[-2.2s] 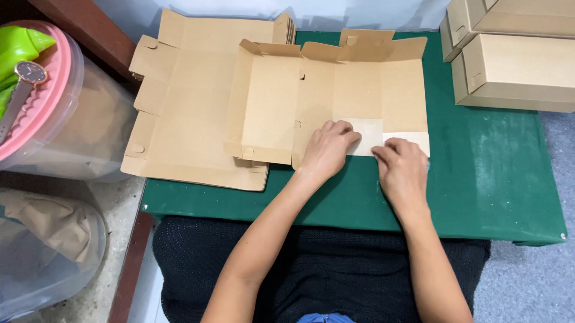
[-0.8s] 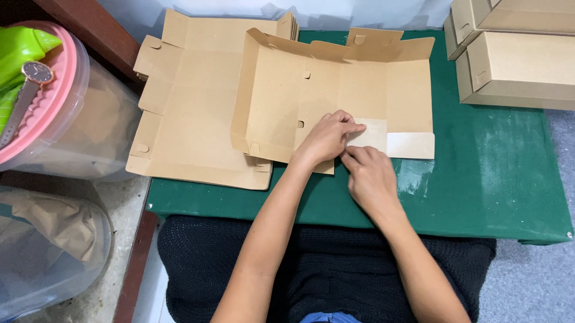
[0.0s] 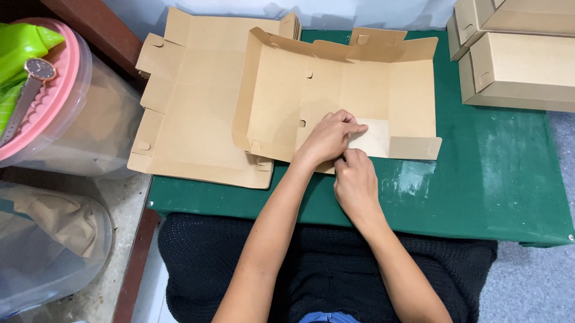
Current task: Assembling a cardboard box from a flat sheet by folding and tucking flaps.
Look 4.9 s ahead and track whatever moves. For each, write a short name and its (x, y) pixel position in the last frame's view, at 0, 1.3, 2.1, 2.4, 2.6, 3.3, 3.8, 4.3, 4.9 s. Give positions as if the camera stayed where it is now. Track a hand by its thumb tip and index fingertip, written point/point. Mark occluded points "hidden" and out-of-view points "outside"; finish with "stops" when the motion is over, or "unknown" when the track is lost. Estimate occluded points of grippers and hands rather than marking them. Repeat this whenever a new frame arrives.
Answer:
brown cardboard box blank: (340, 97) (345, 101) (350, 103) (351, 102) (351, 103) (352, 102) (363, 102) stops
left hand: (346, 134)/(365, 131) (332, 195)/(339, 157) (331, 147)/(338, 143) (329, 142)/(338, 143) (328, 141)/(338, 131) (327, 152)/(340, 134) (329, 148)/(338, 140) (299, 163)/(306, 158) (299, 145)/(302, 147)
right hand: (346, 166)/(339, 165) (364, 153)/(366, 147) (350, 157)/(368, 144) (329, 157)/(348, 148) (315, 158)/(336, 150) (341, 161)/(344, 149) (355, 161)/(355, 150) (355, 160)/(357, 148) (339, 162)/(324, 164)

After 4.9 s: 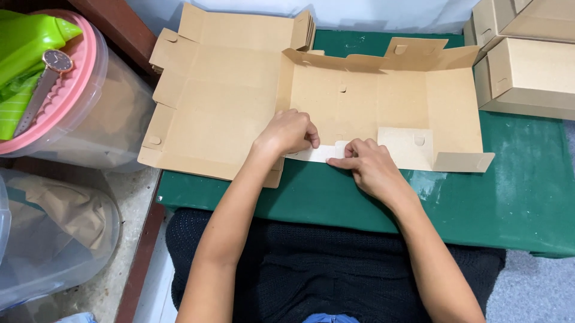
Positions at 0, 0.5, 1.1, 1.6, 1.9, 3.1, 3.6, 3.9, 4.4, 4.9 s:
brown cardboard box blank: (377, 104) (378, 105) (377, 105) (381, 108) (379, 109) (362, 106) (380, 114) (383, 105) (386, 109) (381, 110)
left hand: (309, 146)/(313, 147) (306, 146)/(314, 145) (284, 155)/(280, 123) (282, 144)/(286, 126) (283, 141)/(286, 125) (255, 112)/(255, 72) (282, 54)/(293, 39) (305, 36)/(339, 1) (351, 112)/(355, 94) (316, 116)/(343, 121)
right hand: (350, 164)/(334, 165) (315, 169)/(299, 164) (316, 167)/(302, 163) (316, 166)/(300, 160) (330, 167)/(313, 162) (444, 148)/(456, 125) (428, 173)/(421, 167) (378, 195)/(376, 180) (356, 187)/(357, 178) (464, 157)/(438, 144)

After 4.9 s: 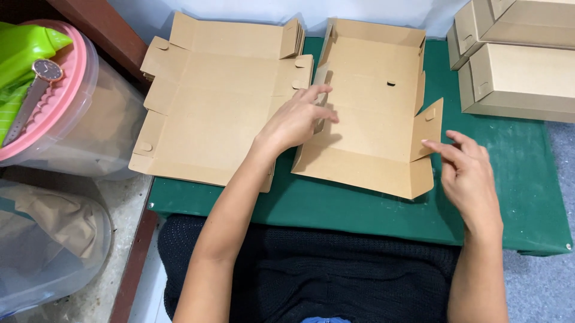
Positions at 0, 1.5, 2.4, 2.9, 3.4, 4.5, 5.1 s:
brown cardboard box blank: (370, 112) (370, 113) (369, 114) (372, 114) (371, 113) (372, 102) (370, 93)
left hand: (307, 119)/(333, 123) (285, 129)/(295, 124) (286, 125)/(291, 127) (276, 122)/(283, 125) (291, 130)/(291, 117) (303, 120)/(307, 126) (308, 137)/(305, 126)
right hand: (451, 157)/(426, 144) (444, 160)/(430, 150) (440, 159)/(435, 147) (445, 162)/(434, 151) (427, 192)/(434, 150) (411, 168)/(448, 130) (401, 146)/(415, 136)

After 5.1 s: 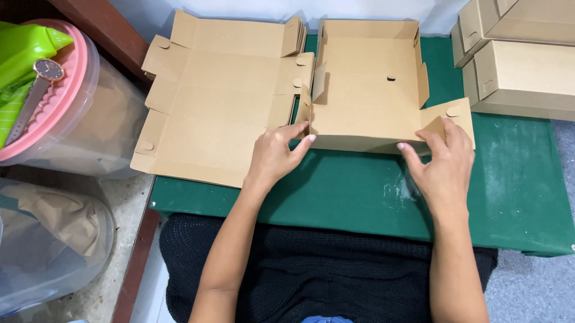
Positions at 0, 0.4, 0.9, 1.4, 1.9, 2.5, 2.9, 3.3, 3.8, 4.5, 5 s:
left hand: (310, 138)/(307, 126) (321, 144)/(314, 133) (303, 124)/(304, 112) (300, 126)/(294, 108) (307, 126)/(297, 106) (310, 125)/(300, 107) (313, 127)/(303, 109) (314, 127)/(304, 111) (313, 119)/(308, 109) (313, 128)/(316, 132) (314, 125)/(316, 127)
right hand: (403, 146)/(419, 137) (341, 146)/(344, 126) (313, 138)/(320, 131) (322, 131)/(317, 128) (324, 126)/(322, 140) (320, 130)/(318, 133) (321, 129)/(318, 134) (319, 126)/(317, 133) (321, 125)/(324, 134) (328, 125)/(323, 134) (328, 127)/(327, 137)

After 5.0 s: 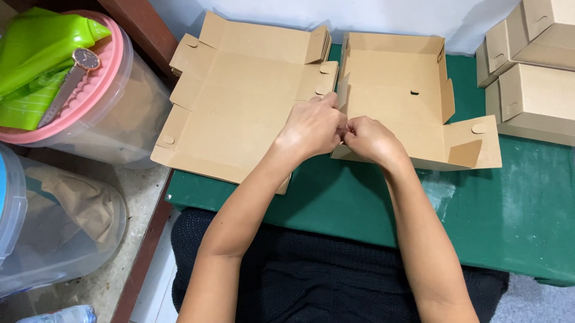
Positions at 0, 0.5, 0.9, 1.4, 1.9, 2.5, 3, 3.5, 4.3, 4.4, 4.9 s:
brown cardboard box blank: (397, 104) (397, 105) (398, 104) (399, 104) (401, 100) (402, 100) (416, 96) (416, 101) (419, 101) (420, 104) (419, 109)
left hand: (336, 134)/(338, 135) (344, 123)/(336, 125) (347, 121)/(335, 103) (346, 121)/(328, 104) (342, 103)/(337, 103) (331, 109)/(328, 116) (331, 110)/(328, 94) (339, 113)/(334, 97) (333, 113)/(330, 95) (333, 112)/(330, 95) (337, 112)/(334, 99)
right hand: (348, 136)/(346, 146) (351, 125)/(347, 116) (351, 119)/(350, 97) (359, 111)/(354, 99) (355, 87)/(347, 86) (363, 94)/(362, 73) (352, 107)/(347, 108) (351, 122)/(346, 113) (347, 123)/(348, 112) (343, 122)/(346, 110) (343, 115)/(344, 111)

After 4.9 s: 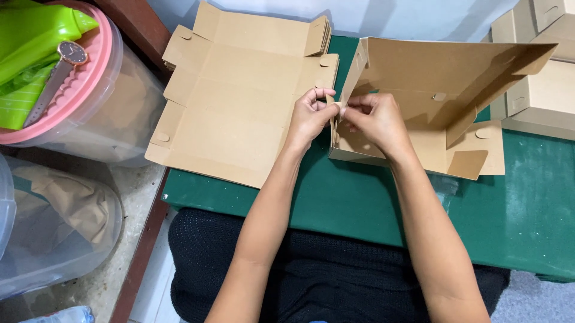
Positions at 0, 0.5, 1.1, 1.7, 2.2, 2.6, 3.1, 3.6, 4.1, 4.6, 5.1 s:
brown cardboard box blank: (422, 106) (423, 110) (424, 107) (423, 107) (423, 109) (422, 104) (411, 104) stops
left hand: (337, 109)/(333, 95) (336, 97)/(338, 88) (343, 118)/(338, 94) (345, 112)/(338, 87) (339, 105)/(340, 76) (337, 110)/(333, 104) (327, 103)/(330, 104) (344, 95)/(334, 86) (427, 134)/(434, 123) (475, 157)/(453, 159) (460, 150)/(449, 162)
right hand: (344, 113)/(344, 107) (350, 110)/(348, 105) (350, 110)/(348, 105) (350, 111)/(347, 105) (348, 110)/(345, 104) (350, 111)/(345, 106) (467, 117)/(463, 116) (489, 148)/(502, 140) (479, 150)/(478, 143) (479, 151)/(479, 148) (470, 148)/(467, 158)

